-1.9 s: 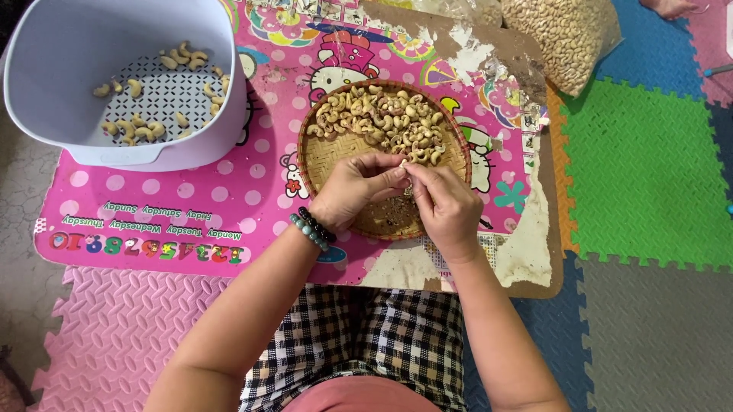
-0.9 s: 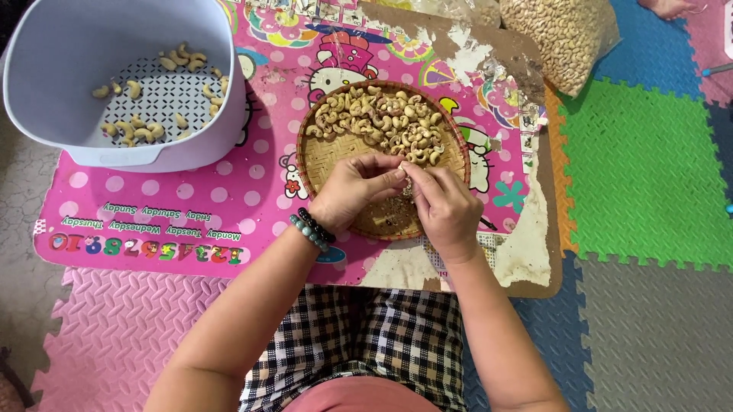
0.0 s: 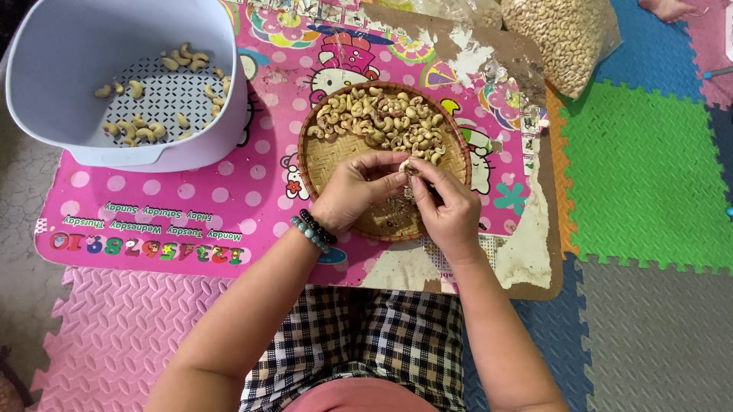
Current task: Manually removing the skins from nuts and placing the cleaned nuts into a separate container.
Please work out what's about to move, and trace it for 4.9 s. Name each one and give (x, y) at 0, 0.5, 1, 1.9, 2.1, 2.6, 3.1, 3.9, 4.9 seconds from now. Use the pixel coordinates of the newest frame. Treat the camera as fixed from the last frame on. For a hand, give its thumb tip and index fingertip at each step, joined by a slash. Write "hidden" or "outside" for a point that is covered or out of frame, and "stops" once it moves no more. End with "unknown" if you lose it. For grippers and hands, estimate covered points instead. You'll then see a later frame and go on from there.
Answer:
left hand: (407, 178)/(405, 157) (396, 167)/(400, 156) (397, 168)/(398, 163) (400, 173)/(399, 163) stops

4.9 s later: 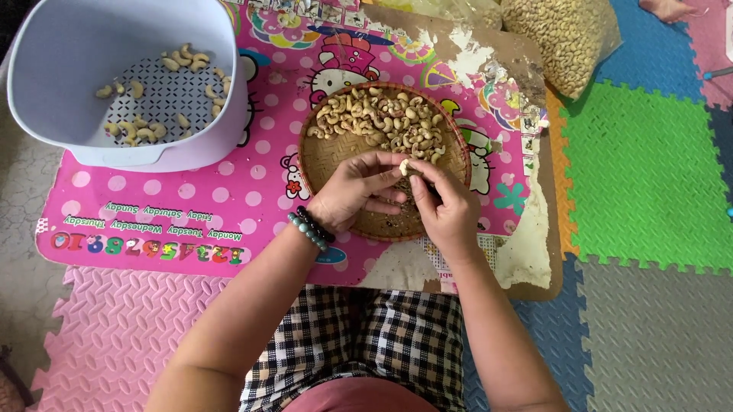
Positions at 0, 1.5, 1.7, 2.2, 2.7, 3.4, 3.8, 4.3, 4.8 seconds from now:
left hand: (401, 172)/(405, 163) (237, 67)/(228, 36) (156, 56)/(151, 32) (304, 126)/(314, 129) (388, 163)/(397, 153) (393, 165)/(397, 153) (394, 170)/(399, 157) (390, 167)/(394, 156) (389, 168)/(394, 150)
right hand: (417, 177)/(415, 162) (427, 170)/(429, 156) (427, 167)/(428, 155) (432, 169)/(425, 160) (419, 177)/(413, 169) (412, 181)/(404, 172) (412, 182)/(404, 173) (412, 175)/(406, 165) (412, 175)/(407, 159)

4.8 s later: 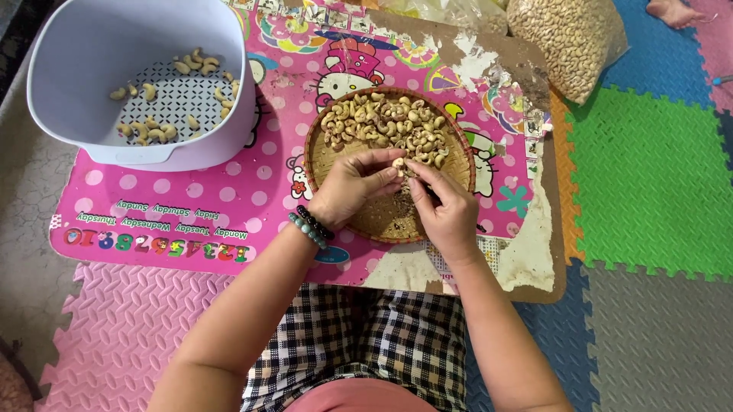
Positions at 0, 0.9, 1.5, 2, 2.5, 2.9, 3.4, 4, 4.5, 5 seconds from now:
left hand: (392, 171)/(397, 153) (396, 172)/(402, 158) (396, 165)/(401, 155) (397, 172)/(401, 155) (397, 185)/(403, 161) (395, 186)/(403, 164) (395, 185)/(401, 162) (395, 191)/(403, 166) (399, 188)/(401, 164) (402, 188)/(401, 165)

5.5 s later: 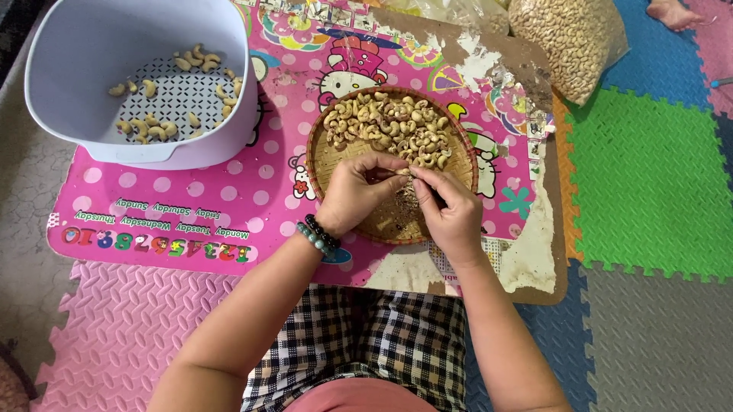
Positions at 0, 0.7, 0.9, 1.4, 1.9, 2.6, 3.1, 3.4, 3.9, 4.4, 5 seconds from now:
left hand: (403, 183)/(401, 167) (400, 183)/(395, 173) (401, 183)/(394, 173) (404, 186)/(403, 166) (399, 175)/(403, 150) (398, 175)/(401, 158) stops

